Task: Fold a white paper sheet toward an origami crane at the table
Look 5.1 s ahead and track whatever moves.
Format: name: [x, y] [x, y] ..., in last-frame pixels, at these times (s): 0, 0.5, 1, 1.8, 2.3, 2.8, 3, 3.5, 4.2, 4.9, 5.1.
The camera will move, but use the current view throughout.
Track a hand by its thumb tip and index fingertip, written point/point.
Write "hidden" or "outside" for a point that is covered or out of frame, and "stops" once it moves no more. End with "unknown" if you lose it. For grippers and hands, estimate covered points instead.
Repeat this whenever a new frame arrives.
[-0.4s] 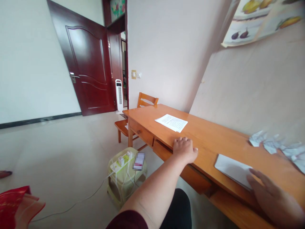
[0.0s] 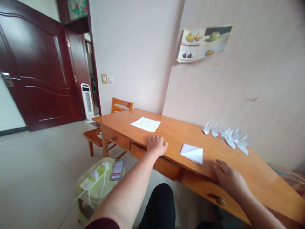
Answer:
folded white paper square: [192, 153] [192, 153] [192, 153] [204, 158] [204, 158] [205, 155] [206, 156] [203, 157] [202, 158] stops
left hand: [167, 144]/[163, 143] [166, 143]/[165, 142] [188, 156]/[189, 153] [195, 157]/[198, 157] [192, 155]/[197, 155] [193, 156]/[198, 158] [192, 155]/[196, 158] [191, 156]/[195, 158] [190, 155]/[197, 154] [190, 158]/[196, 149] [190, 158]/[196, 149]

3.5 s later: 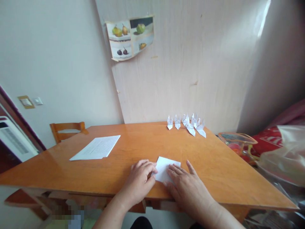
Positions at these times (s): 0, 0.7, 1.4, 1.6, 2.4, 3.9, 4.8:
folded white paper square: [166, 170] [166, 170] [165, 171] [165, 171] [165, 171] [161, 159] [161, 156]
left hand: [153, 176]/[158, 175] [152, 175]/[160, 168] [152, 180]/[160, 159] [152, 179]/[160, 159] [150, 178]/[153, 178] [155, 153]/[158, 153] [151, 152]/[155, 152]
right hand: [167, 183]/[165, 173] [173, 185]/[165, 176] [172, 182]/[166, 175] [171, 182]/[166, 174] [173, 184]/[168, 173] [163, 149]/[161, 152] [171, 142]/[169, 142]

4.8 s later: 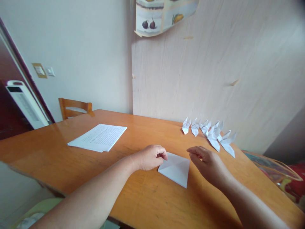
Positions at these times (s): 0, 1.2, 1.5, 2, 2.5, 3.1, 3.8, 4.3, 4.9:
left hand: [161, 160]/[167, 161] [165, 169]/[170, 163] [166, 167]/[169, 164] [166, 164]/[168, 166] [158, 159]/[165, 161] [169, 173]/[170, 172] [171, 166]/[161, 170] [170, 170]/[162, 171] [159, 170]/[160, 173]
right hand: [192, 154]/[187, 153] [193, 157]/[187, 152] [193, 156]/[187, 151] [181, 168]/[178, 163] [179, 174]/[178, 177] [180, 161]/[179, 170] [191, 165]/[187, 162] [193, 167]/[188, 164] [188, 177]/[183, 177]

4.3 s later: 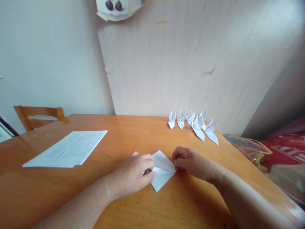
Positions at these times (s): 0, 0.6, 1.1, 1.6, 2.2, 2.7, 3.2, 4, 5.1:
folded white paper square: [161, 169] [157, 174] [155, 174] [155, 174] [156, 173] [156, 173] [156, 174] [158, 176] [162, 180]
left hand: [155, 173]/[146, 177] [141, 177]/[143, 180] [141, 173]/[149, 172] [148, 171]/[151, 171] [151, 168]/[147, 169] [150, 166]/[148, 168] [151, 166]/[149, 166] [154, 162]/[151, 166] [141, 162]/[146, 155]
right hand: [179, 164]/[174, 162] [174, 177]/[170, 177] [171, 183]/[168, 187] [173, 188]/[168, 186] [173, 188]/[169, 184] [174, 189]/[170, 185] [174, 189]/[170, 185] [171, 171]/[163, 165] [171, 169]/[173, 170]

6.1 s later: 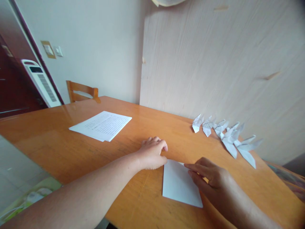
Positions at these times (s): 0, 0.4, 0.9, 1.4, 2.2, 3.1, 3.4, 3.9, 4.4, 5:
left hand: [164, 160]/[166, 152] [164, 159]/[168, 159] [163, 159]/[168, 159] [163, 159]/[167, 160] [163, 157]/[166, 161] [167, 158]/[165, 157] stops
right hand: [192, 172]/[186, 175] [192, 180]/[188, 186] [194, 182]/[184, 183] [190, 183]/[188, 192] [191, 183]/[188, 193] [190, 182]/[188, 192] [190, 182]/[189, 193] [191, 181]/[190, 190] [191, 181]/[190, 188] [194, 184]/[189, 192]

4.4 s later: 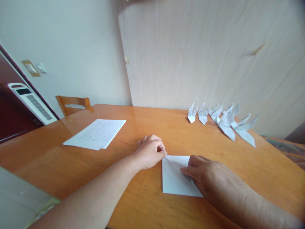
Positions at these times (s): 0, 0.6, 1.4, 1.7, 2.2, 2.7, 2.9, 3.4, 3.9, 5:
left hand: [166, 153]/[163, 154] [163, 153]/[163, 155] [166, 153]/[164, 154] [166, 155]/[163, 153] [169, 157]/[175, 161] [171, 165]/[176, 168] [172, 165]/[176, 168] [177, 167]/[176, 168] [180, 170]/[175, 167] [176, 165]/[172, 169]
right hand: [191, 173]/[191, 180] [195, 175]/[191, 184] [193, 175]/[191, 184] [194, 175]/[189, 182] [193, 176]/[189, 181] [194, 177]/[189, 182] [197, 178]/[189, 182] [203, 184]/[191, 184] [205, 194]/[188, 180] [204, 194]/[186, 177]

